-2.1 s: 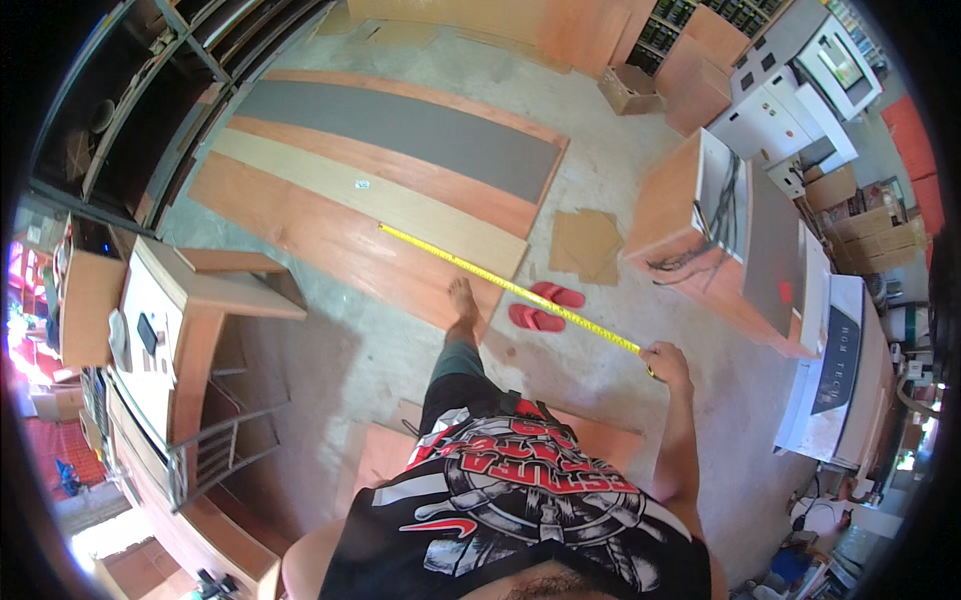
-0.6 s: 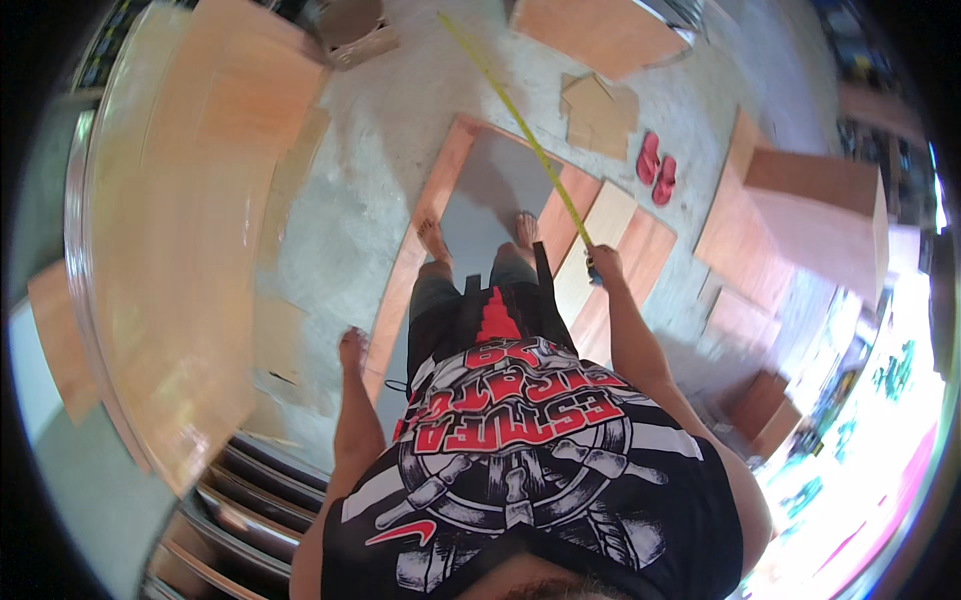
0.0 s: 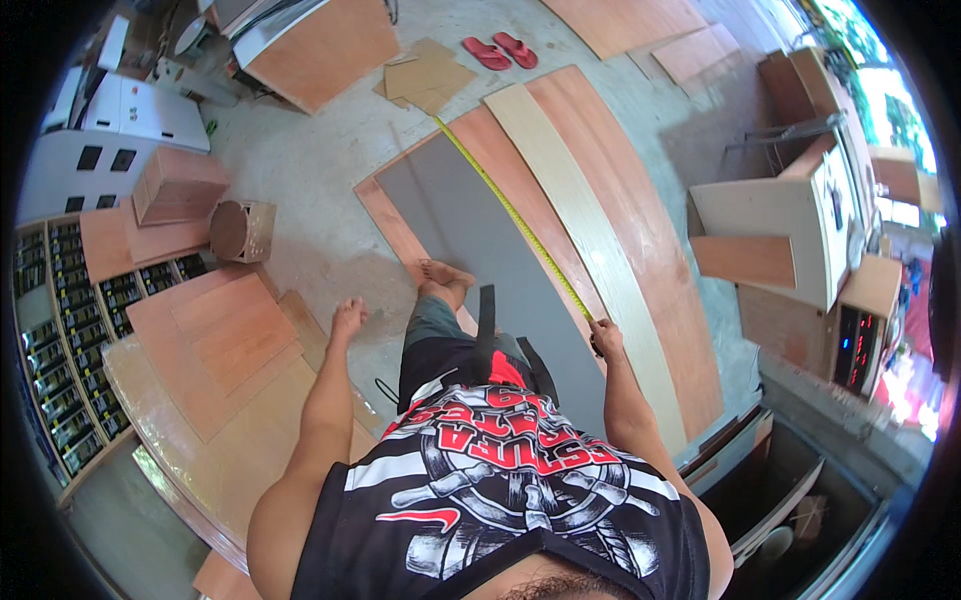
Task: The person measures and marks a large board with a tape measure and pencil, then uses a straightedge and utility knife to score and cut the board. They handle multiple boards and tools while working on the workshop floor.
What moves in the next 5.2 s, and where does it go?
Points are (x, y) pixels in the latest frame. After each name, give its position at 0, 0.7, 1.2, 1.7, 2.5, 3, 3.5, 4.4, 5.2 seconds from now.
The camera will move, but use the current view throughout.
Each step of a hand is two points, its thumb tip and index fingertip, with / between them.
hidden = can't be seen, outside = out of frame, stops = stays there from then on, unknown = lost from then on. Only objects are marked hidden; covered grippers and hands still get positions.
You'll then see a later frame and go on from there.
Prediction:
yellow tape measure: (598, 340) (559, 327) (563, 313) (552, 297) stops
yellow pencil: hidden hidden (399, 137) (419, 139) (455, 145) (538, 257) (531, 269) (531, 269) (539, 251)
left hand: (357, 299)/(361, 305) (413, 198)/(406, 195) (409, 142)/(401, 135) (395, 133)/(386, 130) (464, 146)/(461, 141) (546, 266)/(546, 264) (543, 279)/(541, 276) (540, 278)/(541, 275) (543, 266)/(542, 264)
right hand: (590, 320)/(594, 327) (556, 318)/(556, 324) (561, 305)/(562, 310) (550, 294)/(552, 297) stops

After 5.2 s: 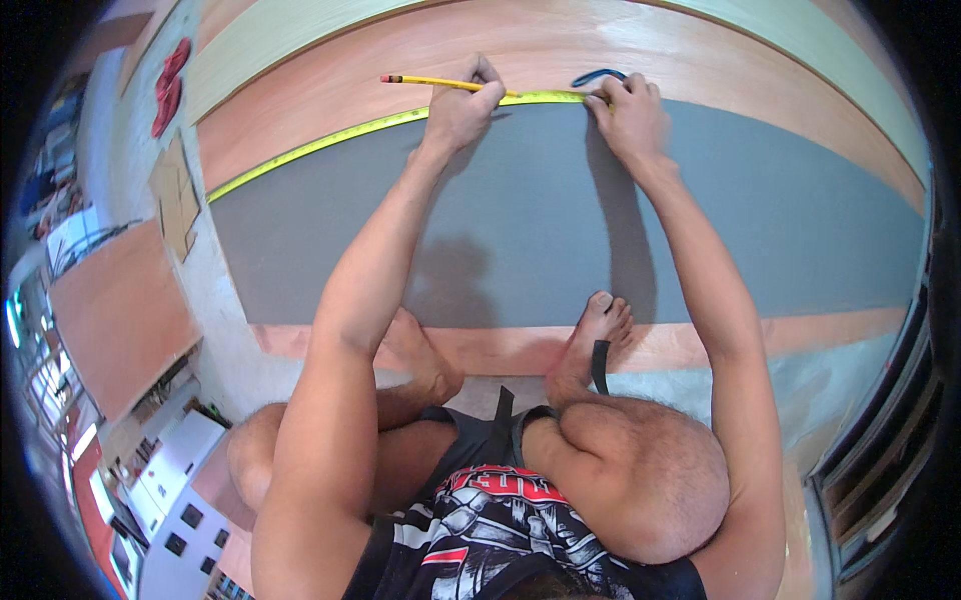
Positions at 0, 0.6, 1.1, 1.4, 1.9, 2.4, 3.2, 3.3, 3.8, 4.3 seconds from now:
yellow tape measure: (604, 97) (627, 100) (618, 217) (668, 288) (651, 302) (639, 306) (628, 300) stops
yellow pencil: (447, 84) (313, 110) (224, 321) (305, 328) (305, 316) (311, 299) (229, 338) (218, 344) (478, 340) (523, 341)
left hand: (498, 89)/(495, 91) (315, 90)/(308, 85) (220, 304)/(223, 306) (297, 314)/(298, 309) (299, 302)/(301, 303) (304, 287)/(299, 290) (250, 307)/(255, 309) (215, 319)/(224, 307) (523, 321)/(520, 312) (555, 323)/(550, 317)
right hand: (592, 98)/(606, 94) (610, 101)/(626, 102) (599, 213)/(618, 213) (654, 285)/(670, 286) (638, 302)/(654, 303) (625, 305)/(647, 298) (617, 297)/(632, 293) stops

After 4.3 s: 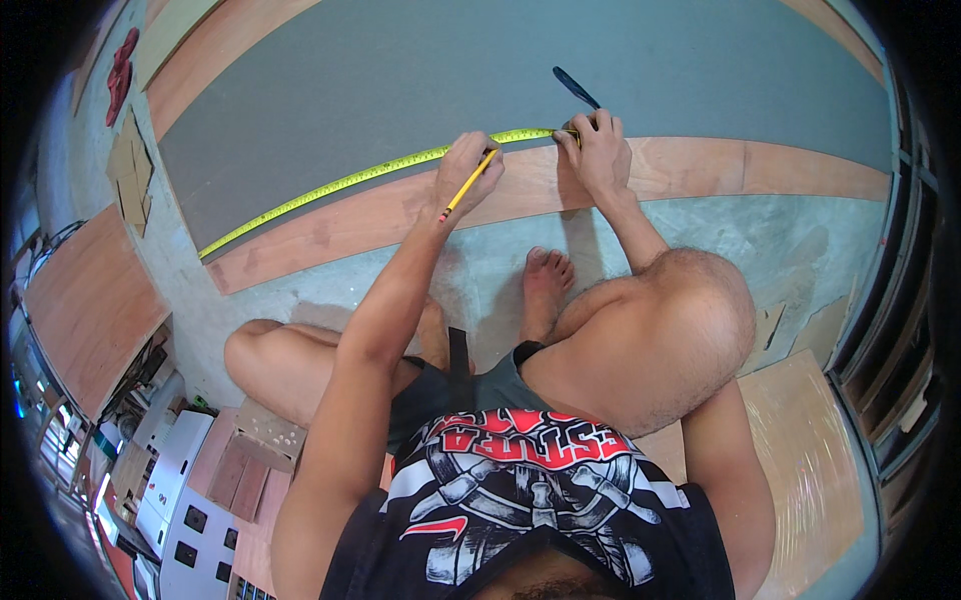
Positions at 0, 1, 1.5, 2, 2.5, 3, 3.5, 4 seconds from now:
yellow tape measure: (574, 133) (574, 132) (573, 131) (573, 129) (576, 128) (578, 144) (426, 161) hidden
yellow pencil: (468, 183) (469, 182) (472, 180) (441, 141) (406, 181) (352, 187) (298, 189) (474, 176)
left hand: (500, 157)/(493, 151) (501, 158)/(493, 154) (502, 154)/(493, 151) (490, 145)/(482, 145) (416, 145)/(409, 137) (371, 171)/(359, 175) (320, 164)/(309, 171) (498, 154)/(489, 155)
right hand: (559, 134)/(574, 129) (558, 133)/(574, 131) (559, 134)/(574, 130) (559, 131)/(575, 127) (565, 129)/(581, 124) (564, 187)/(572, 160) (588, 159)/(599, 141) (578, 200)/(594, 191)

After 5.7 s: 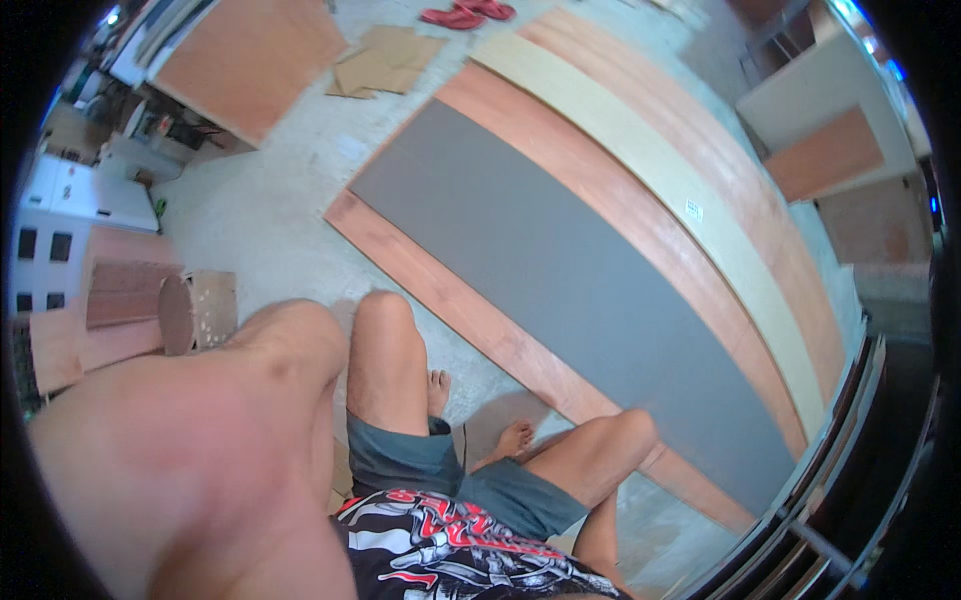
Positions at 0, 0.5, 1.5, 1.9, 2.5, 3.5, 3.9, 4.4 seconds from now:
utility knife: hidden hidden outside outside (395, 89) (739, 73) (759, 278) (801, 283)
short white-faced plywood board: (823, 153) (823, 153) (823, 153) (823, 153) (823, 153) (823, 153) (823, 152) (814, 191)
right hand: (610, 454)/(617, 456) (644, 475)/(646, 473) (578, 328)/(588, 358) (557, 453)/(560, 486) (637, 400)/(621, 420) (847, 247)/(846, 252) (850, 144)/(859, 133) (848, 192)/(844, 186)

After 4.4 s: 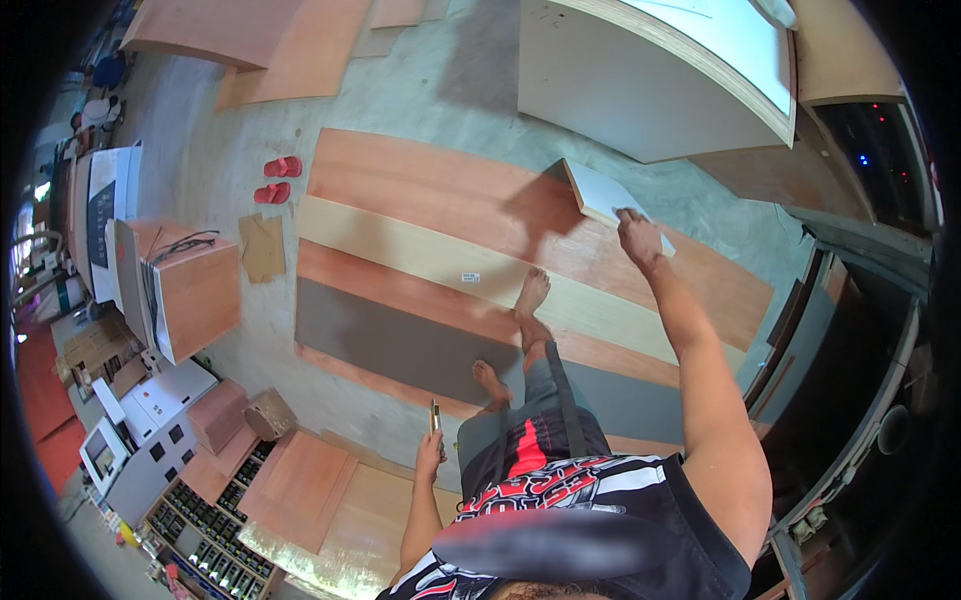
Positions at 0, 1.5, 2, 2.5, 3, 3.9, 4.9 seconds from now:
utility knife: (434, 417) (436, 487) (383, 527) (403, 455) (429, 433) stops
short white-faced plywood board: (608, 199) (461, 445) (460, 464) (467, 399) (487, 371) (478, 376) (480, 384)
left hand: (439, 430)/(441, 439) (467, 499)/(451, 491) (405, 536)/(397, 524) (406, 448)/(410, 447) (430, 426)/(434, 425) stops
right hand: (622, 224)/(620, 212) (472, 506)/(474, 496) (498, 456)/(506, 453) (503, 383)/(505, 382) (511, 352)/(522, 354) (473, 325)/(481, 317) (475, 322)/(481, 314)

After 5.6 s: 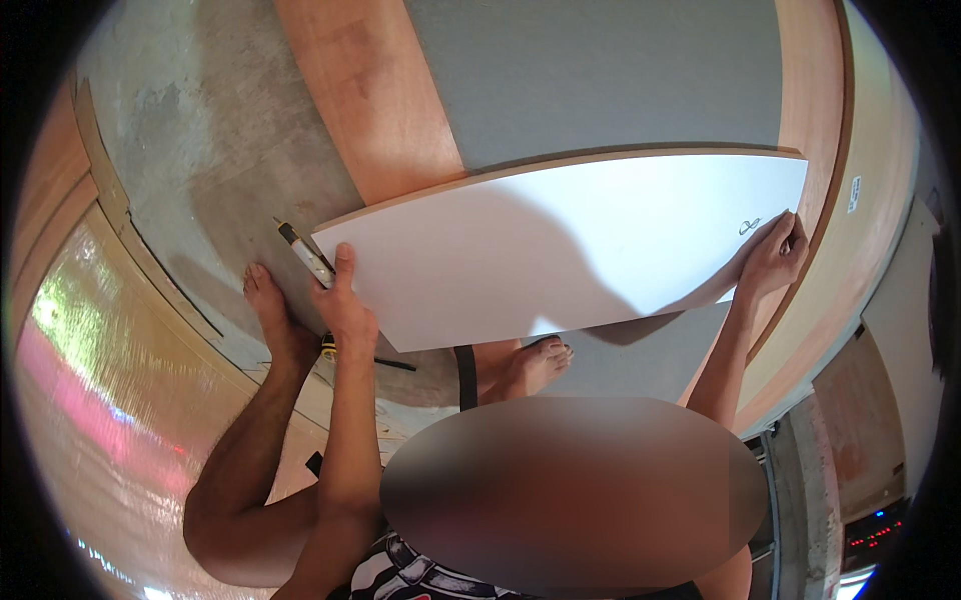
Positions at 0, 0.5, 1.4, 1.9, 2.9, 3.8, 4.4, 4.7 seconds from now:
short white-faced plywood board: (553, 247) (557, 246) (597, 237) (600, 236) (599, 234) (598, 233) (574, 238) (598, 233)

